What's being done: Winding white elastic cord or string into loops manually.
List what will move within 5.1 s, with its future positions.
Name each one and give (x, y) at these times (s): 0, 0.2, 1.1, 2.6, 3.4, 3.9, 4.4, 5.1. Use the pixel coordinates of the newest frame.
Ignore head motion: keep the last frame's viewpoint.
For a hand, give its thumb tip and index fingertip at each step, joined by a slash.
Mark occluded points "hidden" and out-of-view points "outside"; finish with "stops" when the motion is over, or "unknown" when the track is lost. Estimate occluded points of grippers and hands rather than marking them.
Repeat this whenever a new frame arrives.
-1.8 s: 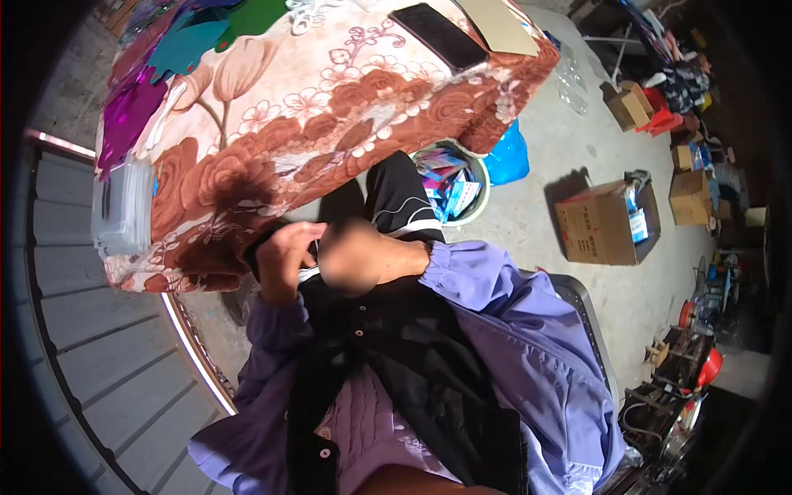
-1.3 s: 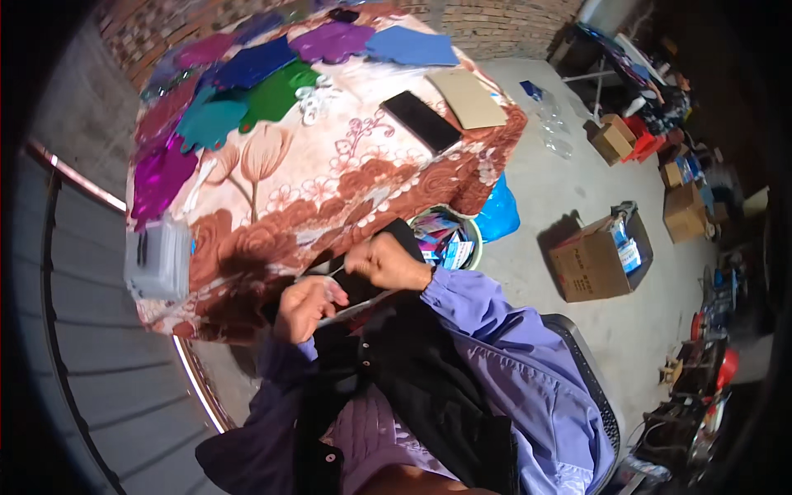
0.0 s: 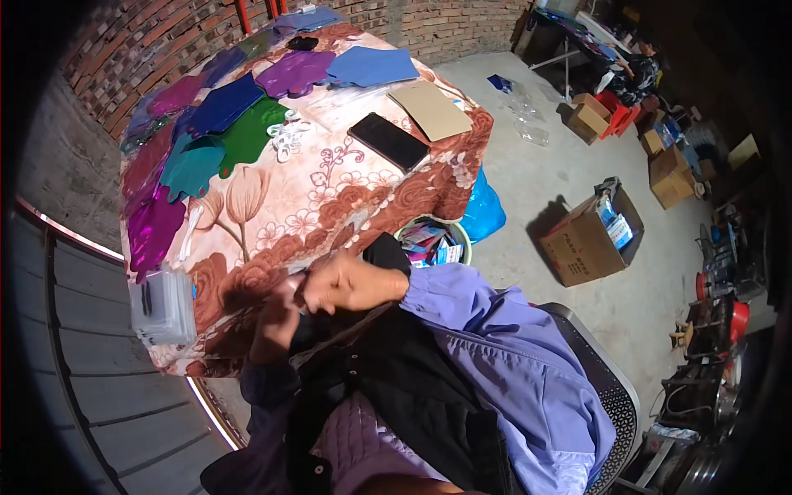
white cord wound into a small coil: (299, 290) hidden hidden (317, 288) (319, 284) (322, 287) (314, 281) (288, 265)
left hand: (301, 314)/(304, 295) (286, 305)/(296, 291) (275, 307)/(282, 284) (305, 312)/(317, 286) (306, 307)/(324, 292) (309, 294)/(324, 275) (303, 289)/(314, 267) (286, 282)/(296, 259)
right hand: (317, 295)/(327, 302) (319, 310)/(332, 315) (307, 283)/(311, 291) (326, 264)/(330, 273) (333, 259)/(333, 269) (322, 257)/(326, 267) (312, 264)/(317, 273) (310, 282)/(320, 288)

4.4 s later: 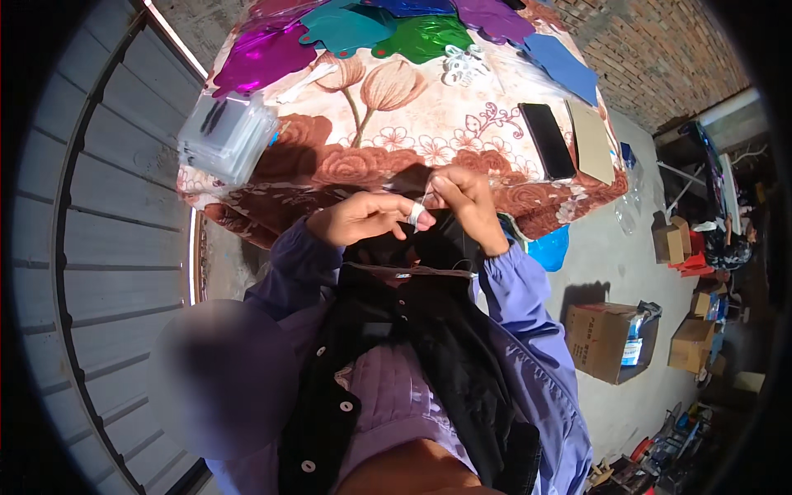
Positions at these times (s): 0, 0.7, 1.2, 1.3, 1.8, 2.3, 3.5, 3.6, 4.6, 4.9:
white cord wound into a small coil: (416, 213) (400, 179) (394, 171) (393, 188) (407, 196) hidden hidden hidden hidden hidden
left hand: (402, 213)/(424, 200) (390, 195)/(410, 180) (382, 186)/(405, 180) (386, 187)/(404, 191) (401, 184)/(400, 181) (362, 251)/(361, 233) (341, 238)/(343, 235) (342, 237)/(345, 234) (343, 232)/(344, 229) (350, 245)/(352, 241)
right hand: (426, 196)/(424, 208) (410, 211)/(412, 222) (401, 206)/(402, 213) (409, 191)/(406, 188) (414, 188)/(418, 182) (471, 242)/(471, 227) (496, 281)/(497, 276) (485, 271)/(486, 264) (438, 230)/(435, 227) (436, 254)/(433, 250)

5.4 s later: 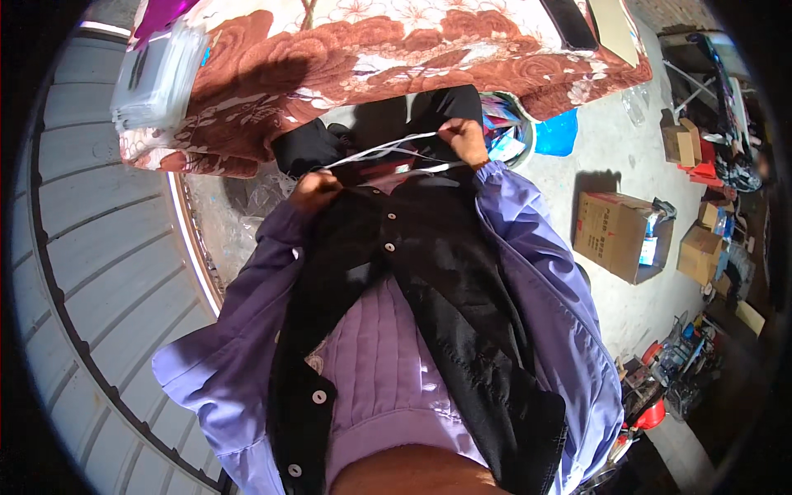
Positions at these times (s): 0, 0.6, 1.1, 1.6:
bundle of long white cords: (386, 151) (400, 159) (398, 167) (398, 167)
single white cord strand: hidden hidden (409, 132) (383, 138)
left hand: (337, 192)/(337, 187) (379, 151)/(384, 146) (391, 130)/(389, 131) (278, 131)/(276, 124)
right hand: (440, 134)/(439, 133) (452, 124)/(452, 122) (427, 140)/(424, 135) (469, 129)/(465, 130)

